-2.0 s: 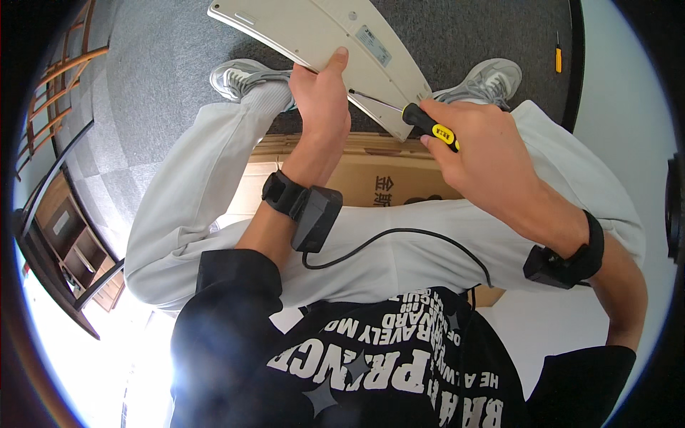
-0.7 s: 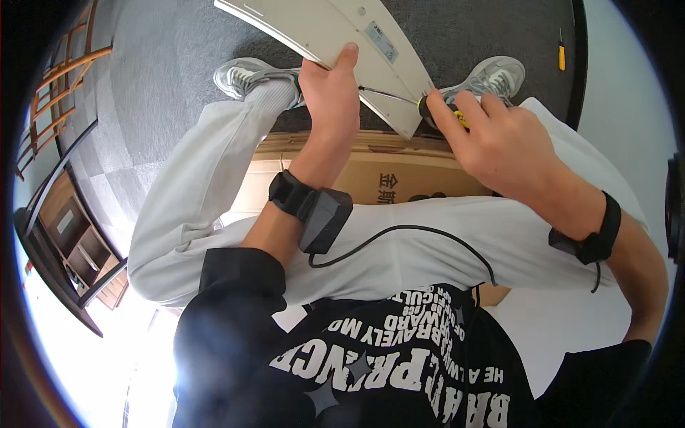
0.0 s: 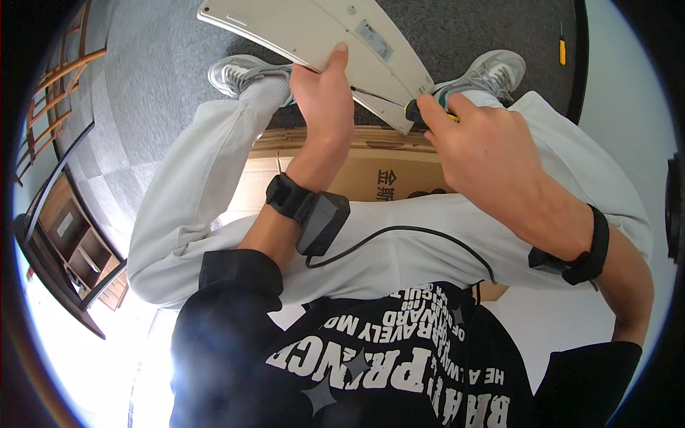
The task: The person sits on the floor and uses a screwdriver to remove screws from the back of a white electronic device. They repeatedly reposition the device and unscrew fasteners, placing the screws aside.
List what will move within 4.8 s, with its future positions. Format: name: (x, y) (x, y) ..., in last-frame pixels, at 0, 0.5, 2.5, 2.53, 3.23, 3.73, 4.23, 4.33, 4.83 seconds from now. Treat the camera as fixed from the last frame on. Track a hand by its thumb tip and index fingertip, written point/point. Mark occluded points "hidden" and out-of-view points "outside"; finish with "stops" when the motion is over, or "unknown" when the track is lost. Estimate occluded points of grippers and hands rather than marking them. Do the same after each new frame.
black and yellow screwdriver: (413, 110) (416, 114) (431, 108) (432, 107) (423, 107) (413, 115) (420, 106) (422, 106) (440, 108)
right hand: (445, 135)/(437, 109) (432, 138)/(442, 119) (453, 131)/(457, 111) (454, 130)/(459, 105) (468, 132)/(440, 95) (447, 145)/(431, 112) (440, 118)/(440, 115) (441, 111)/(448, 96) (459, 131)/(465, 109)

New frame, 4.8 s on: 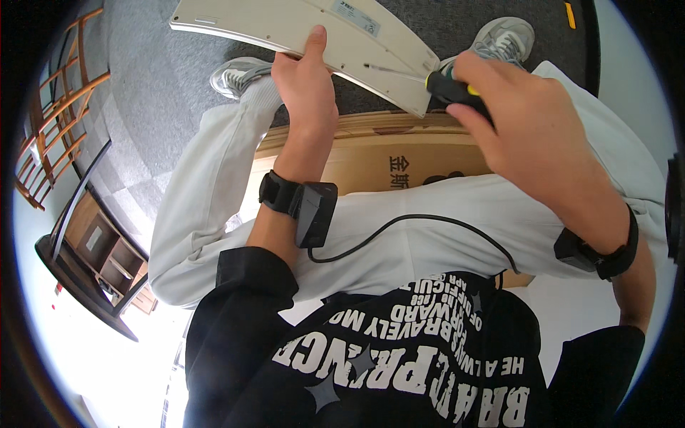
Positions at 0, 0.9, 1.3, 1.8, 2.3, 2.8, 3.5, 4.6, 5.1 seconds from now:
white keyboard: (321, 26) (326, 27) (328, 26) (330, 28) (330, 31) (331, 31) (330, 29) outside outside
black and yellow screwdriver: (436, 83) (425, 81) (427, 81) (424, 82) (419, 92) (419, 93) (417, 94) (491, 5) (525, 5)
left hand: (317, 29)/(314, 29) (323, 26)/(311, 27) (327, 27)/(314, 27) (330, 29)/(320, 26) (328, 32)/(317, 29) (331, 35)/(321, 31) (324, 35)/(320, 33) (356, 13)/(352, 14) (392, 16)/(390, 17)
right hand: (462, 107)/(463, 81) (455, 105)/(461, 83) (456, 103)/(461, 82) (472, 101)/(443, 72) (449, 119)/(440, 87) (445, 119)/(440, 87) (434, 112)/(437, 94) (529, 41)/(519, 5) (556, 40)/(541, 3)

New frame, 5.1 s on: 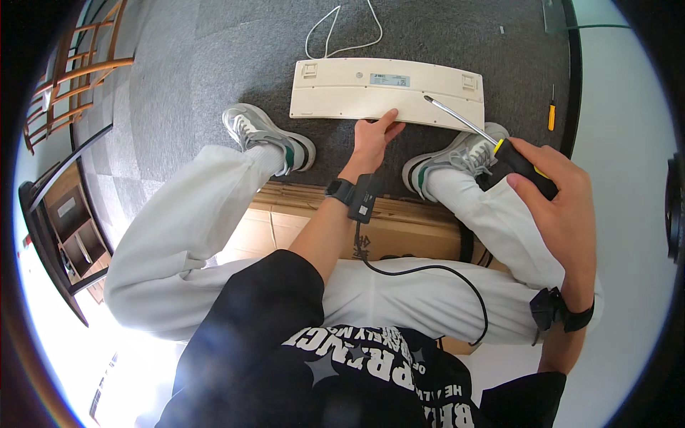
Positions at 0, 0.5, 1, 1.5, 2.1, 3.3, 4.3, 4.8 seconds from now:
black and yellow screwdriver: (501, 148) (515, 150) (496, 165) (506, 160) (502, 157) (584, 159) (595, 246) (599, 244)
left hand: (394, 110)/(392, 107) (388, 106)/(390, 104) (449, 117)/(435, 139) (433, 83)/(426, 88) (416, 49)/(410, 47) (457, 75)/(455, 77) (495, 185)/(482, 196) (497, 170)/(495, 189)
right hand: (515, 180)/(516, 146) (530, 185)/(532, 149) (514, 193)/(513, 158) (520, 190)/(523, 156) (514, 185)/(516, 156) (592, 199)/(595, 158) (594, 287)/(615, 236) (597, 281)/(618, 235)

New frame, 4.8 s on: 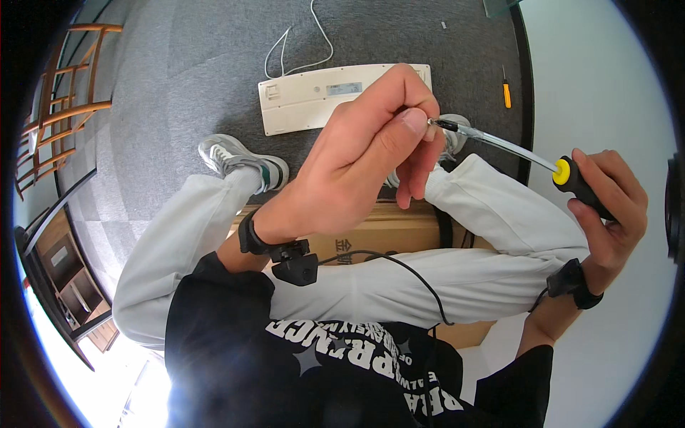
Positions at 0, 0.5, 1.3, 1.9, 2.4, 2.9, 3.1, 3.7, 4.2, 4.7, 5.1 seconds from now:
white keyboard: (340, 97) (340, 97) (340, 97) (340, 97) (340, 97) (340, 97) (340, 97) (354, 92) (353, 92) (339, 80) (318, 82)
black and yellow screwdriver: (562, 172) (561, 178) (553, 168) (552, 161) (551, 164) (555, 157) (529, 152) (401, 163) (377, 124) (394, 115) (371, 126)
small metal screw: (431, 122) hidden hidden (418, 107) (419, 113) (431, 101) (409, 111) (301, 160) (305, 121) (313, 106) (289, 116)
left hand: (413, 111)/(423, 133) (408, 119)/(416, 126) (405, 109)/(417, 113) (395, 116)/(416, 96) (404, 122)/(416, 109) (347, 92)/(354, 52) (263, 53)/(268, 54) (292, 109)/(299, 116) (295, 108)/(305, 106) (292, 91)/(293, 76) (271, 87)/(275, 73)
right hand: (576, 211)/(576, 154) (575, 209)/(573, 164) (569, 187)/(565, 157) (569, 184)/(565, 149) (567, 186)/(562, 151) (568, 182)/(562, 146) (548, 182)/(536, 143) (440, 189)/(403, 151) (404, 148)/(379, 114) (426, 138)/(399, 101) (402, 148)/(378, 114)

